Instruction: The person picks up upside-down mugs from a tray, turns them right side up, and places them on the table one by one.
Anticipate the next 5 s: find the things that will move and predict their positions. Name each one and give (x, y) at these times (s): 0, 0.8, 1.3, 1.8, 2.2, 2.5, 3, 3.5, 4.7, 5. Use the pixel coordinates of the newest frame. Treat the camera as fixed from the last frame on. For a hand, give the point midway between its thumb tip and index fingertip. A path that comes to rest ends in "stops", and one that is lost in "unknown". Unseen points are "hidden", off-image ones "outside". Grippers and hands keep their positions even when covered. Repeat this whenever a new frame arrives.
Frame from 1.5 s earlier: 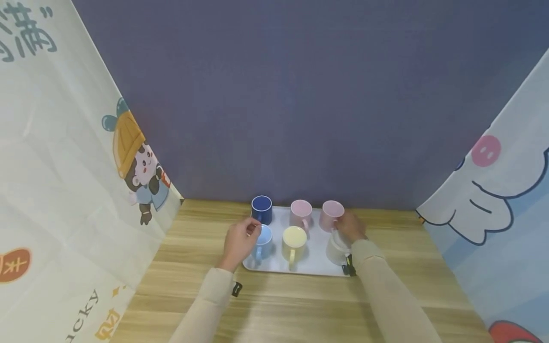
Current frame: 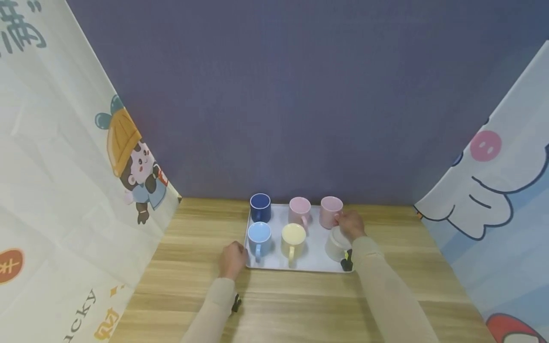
pink mug: (330, 212) (337, 195) (335, 190) (330, 191) (319, 192) (312, 196) (306, 201) (305, 208) (248, 202) (239, 206)
left hand: (244, 250) (243, 255) (243, 255) (244, 242) (273, 227) (295, 223) (302, 221) (302, 228) (251, 216) (243, 217)
right hand: (340, 220) (348, 206) (346, 206) (343, 207) (334, 207) (327, 214) (322, 219) (323, 225) (364, 252) (359, 258)

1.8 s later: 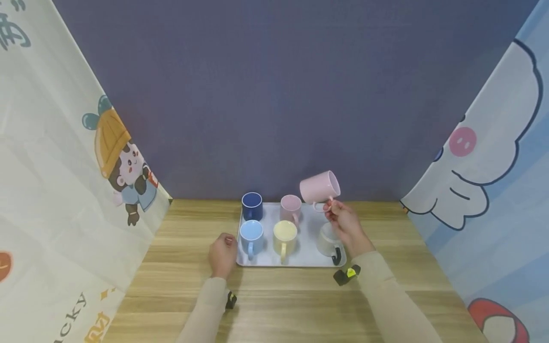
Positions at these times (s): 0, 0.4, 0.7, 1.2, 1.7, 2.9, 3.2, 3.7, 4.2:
pink mug: (320, 188) (309, 189) (303, 192) (297, 197) (296, 204) (240, 200) (232, 204) (223, 206) (223, 211)
left hand: (236, 240) (266, 224) (287, 220) (294, 217) (294, 224) (243, 213) (236, 216) (227, 219) (225, 224)
right hand: (333, 202) (324, 203) (318, 209) (313, 214) (314, 221) (354, 246) (349, 253) stops

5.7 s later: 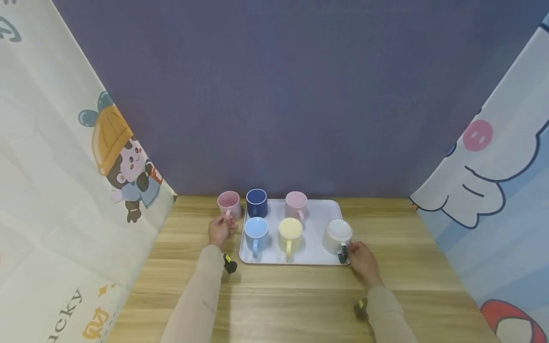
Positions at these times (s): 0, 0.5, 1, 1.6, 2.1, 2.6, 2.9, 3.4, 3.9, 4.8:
white ribbed mug with black handle: (337, 236) (337, 236) (337, 236) (337, 236) (337, 236) (337, 237) (336, 234) (337, 217) (331, 212) (314, 216)
left hand: (232, 219) (232, 218) (230, 227) (240, 237) (243, 243) (243, 257) (242, 257) (242, 257) (251, 249) (302, 238)
right hand: (353, 254) (353, 254) (353, 255) (352, 250) (345, 250) (345, 250) (345, 248) (348, 234) (345, 231) (326, 240)

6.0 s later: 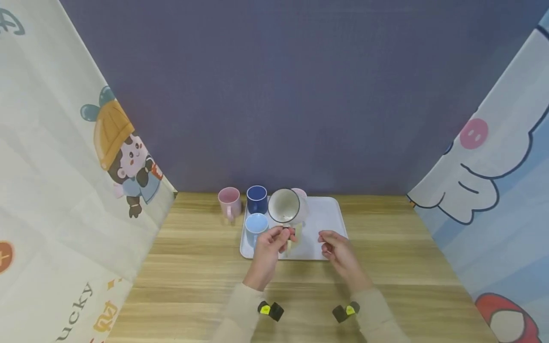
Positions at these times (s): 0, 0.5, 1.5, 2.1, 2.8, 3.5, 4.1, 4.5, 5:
white ribbed mug with black handle: (287, 207) (234, 203) (216, 222) stops
light blue mug: (256, 228) (256, 228) (256, 228) (256, 228) (256, 228) (256, 228) (258, 229) (255, 229) (259, 216)
left hand: (294, 232) (244, 222) (222, 233) (223, 232) (237, 238) (263, 244) (261, 243) (257, 238) (260, 225)
right hand: (324, 237) (356, 244) (355, 250) stops

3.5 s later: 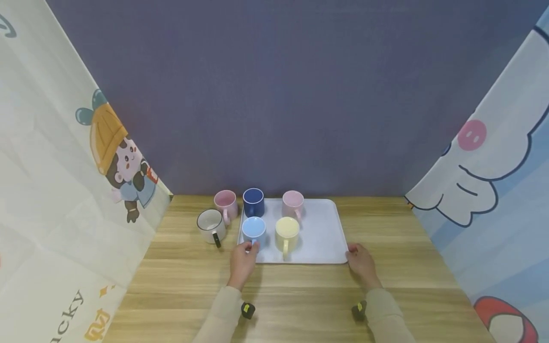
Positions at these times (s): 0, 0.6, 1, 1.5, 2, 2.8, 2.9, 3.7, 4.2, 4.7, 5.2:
light blue mug: (254, 232) (254, 233) (252, 233) (255, 220) (263, 209) (280, 206) (281, 207) (292, 214) (296, 217) (299, 217) (319, 217)
left hand: (259, 249) (258, 247) (253, 243) (256, 230) (261, 220) (267, 220) (269, 221) (280, 233) (289, 239) (290, 242) (257, 247)
right hand: (352, 254) (352, 253) (352, 253) (353, 253) (353, 254) (324, 237) (316, 236) (301, 238) (306, 240) (307, 242) (323, 239)

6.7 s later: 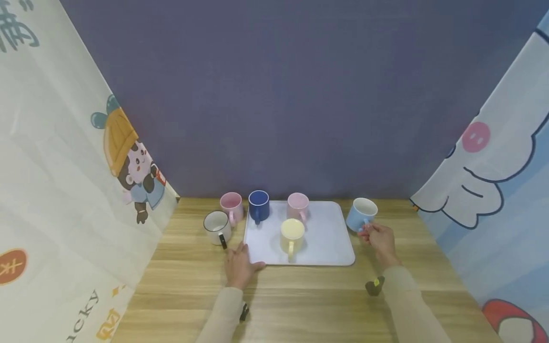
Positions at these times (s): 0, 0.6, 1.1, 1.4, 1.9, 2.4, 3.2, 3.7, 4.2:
right hand: (369, 227) (371, 223) (372, 224) (372, 223) (373, 222) (374, 222) (316, 217) (304, 218) (306, 219)

